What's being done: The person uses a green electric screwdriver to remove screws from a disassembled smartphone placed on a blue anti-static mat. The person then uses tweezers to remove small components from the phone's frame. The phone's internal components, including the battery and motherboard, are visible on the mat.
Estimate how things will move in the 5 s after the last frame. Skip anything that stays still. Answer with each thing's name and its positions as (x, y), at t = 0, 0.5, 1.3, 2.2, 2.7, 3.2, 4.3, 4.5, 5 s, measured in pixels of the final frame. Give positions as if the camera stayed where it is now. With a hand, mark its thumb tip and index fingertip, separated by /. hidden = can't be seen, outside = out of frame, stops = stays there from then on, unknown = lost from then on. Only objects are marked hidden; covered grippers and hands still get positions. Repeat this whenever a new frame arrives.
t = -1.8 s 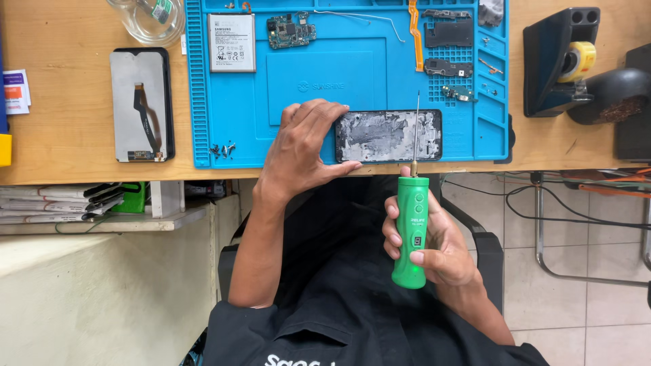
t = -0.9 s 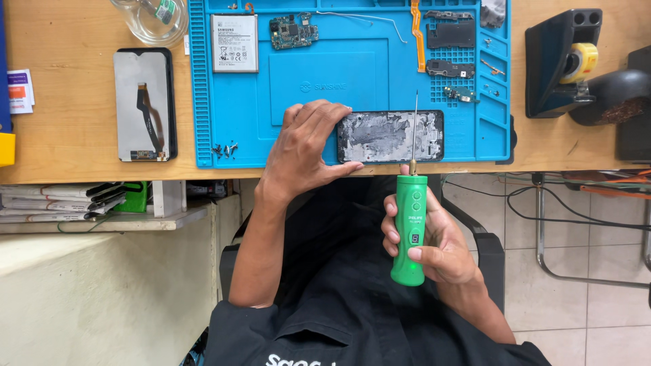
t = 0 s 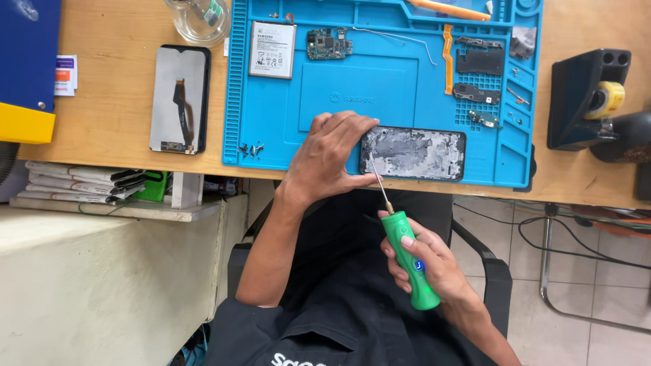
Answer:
green electric screwdriver: (410, 259) (411, 257) (414, 255) (412, 249) (409, 248) (406, 246) stops
right hand: (402, 238)/(379, 215) (405, 234)/(380, 214) (406, 236)/(384, 212) (404, 228)/(383, 207) (402, 226)/(380, 206) (400, 224)/(378, 204) stops

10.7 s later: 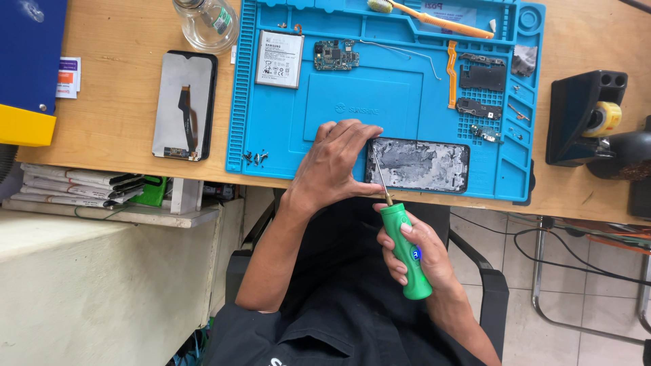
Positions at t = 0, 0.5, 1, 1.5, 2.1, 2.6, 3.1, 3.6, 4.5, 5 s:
green electric screwdriver: (405, 250) (411, 251) (402, 249) (406, 250) (408, 251) (406, 252) (407, 248) (441, 241) (440, 222) (438, 222)
left hand: (386, 192)/(379, 133) (388, 193)/(379, 132) (386, 193)/(378, 132) (385, 191)/(380, 131) (382, 195)/(374, 134) (380, 193)/(377, 137) (385, 193)/(379, 132) (376, 153)/(371, 129) (379, 142)/(368, 146) (344, 142)/(357, 144)
right hand: (403, 226)/(377, 206) (406, 227)/(380, 208) (398, 224)/(375, 205) (403, 226)/(380, 205) (400, 227)/(375, 209) (401, 226)/(375, 205) (400, 226)/(379, 205) (444, 225)/(427, 188) (435, 202)/(435, 172) (429, 203)/(436, 169)

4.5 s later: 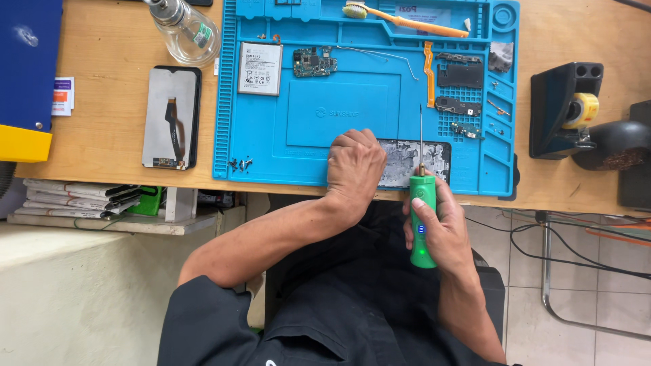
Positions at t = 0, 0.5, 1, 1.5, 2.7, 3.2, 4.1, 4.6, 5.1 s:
green electric screwdriver: (423, 221) (421, 221) (399, 225) (403, 252) (401, 250) (401, 246) (423, 238) (449, 225) (480, 189)
left hand: (361, 144)/(351, 149) (327, 146)/(340, 147) (344, 143)/(348, 139) (358, 194)/(357, 135) (355, 191)/(356, 140) (355, 191)/(356, 140) (355, 191)/(356, 141) (358, 191)/(353, 141) (371, 197)/(367, 144)
right hand: (417, 201)/(417, 172) (411, 202)/(417, 168) (387, 208)/(393, 161) (388, 231)/(380, 200) (390, 233)/(393, 192) (388, 230)/(395, 179) (407, 229)/(398, 180) (425, 225)/(415, 172) (458, 206)/(437, 154)

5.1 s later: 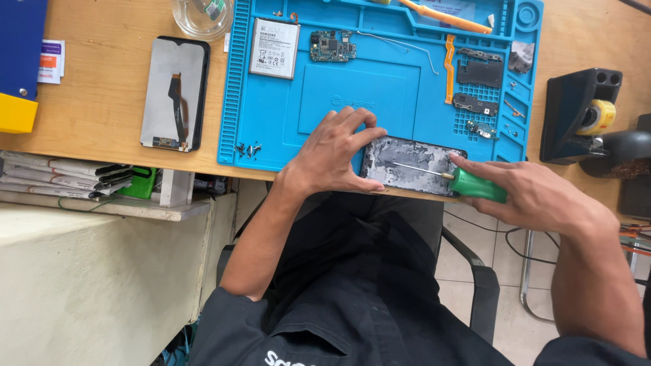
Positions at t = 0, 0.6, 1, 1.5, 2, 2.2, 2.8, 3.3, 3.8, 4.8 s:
right hand: (470, 205)/(451, 150) (464, 203)/(442, 152) stops

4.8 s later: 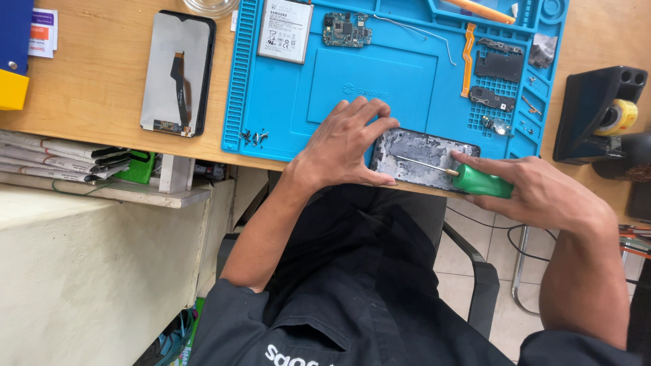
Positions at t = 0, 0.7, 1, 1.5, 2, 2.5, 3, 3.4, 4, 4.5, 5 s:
left hand: (393, 184)/(393, 128) (391, 161)/(386, 156) (392, 155)/(382, 149) (384, 148)/(380, 148) (385, 151)/(381, 149) (374, 142)/(370, 144) (251, 139)/(241, 139) (239, 135)/(240, 141) (399, 183)/(398, 126) stops
right hand: (472, 201)/(452, 149) (478, 202)/(461, 151) (472, 206)/(458, 152) (469, 202)/(454, 154) (471, 206)/(455, 156) (473, 204)/(456, 155) (469, 204)/(454, 155) (468, 206)/(454, 154) (483, 208)/(470, 155) (482, 206)/(465, 154) (483, 207)/(463, 155)

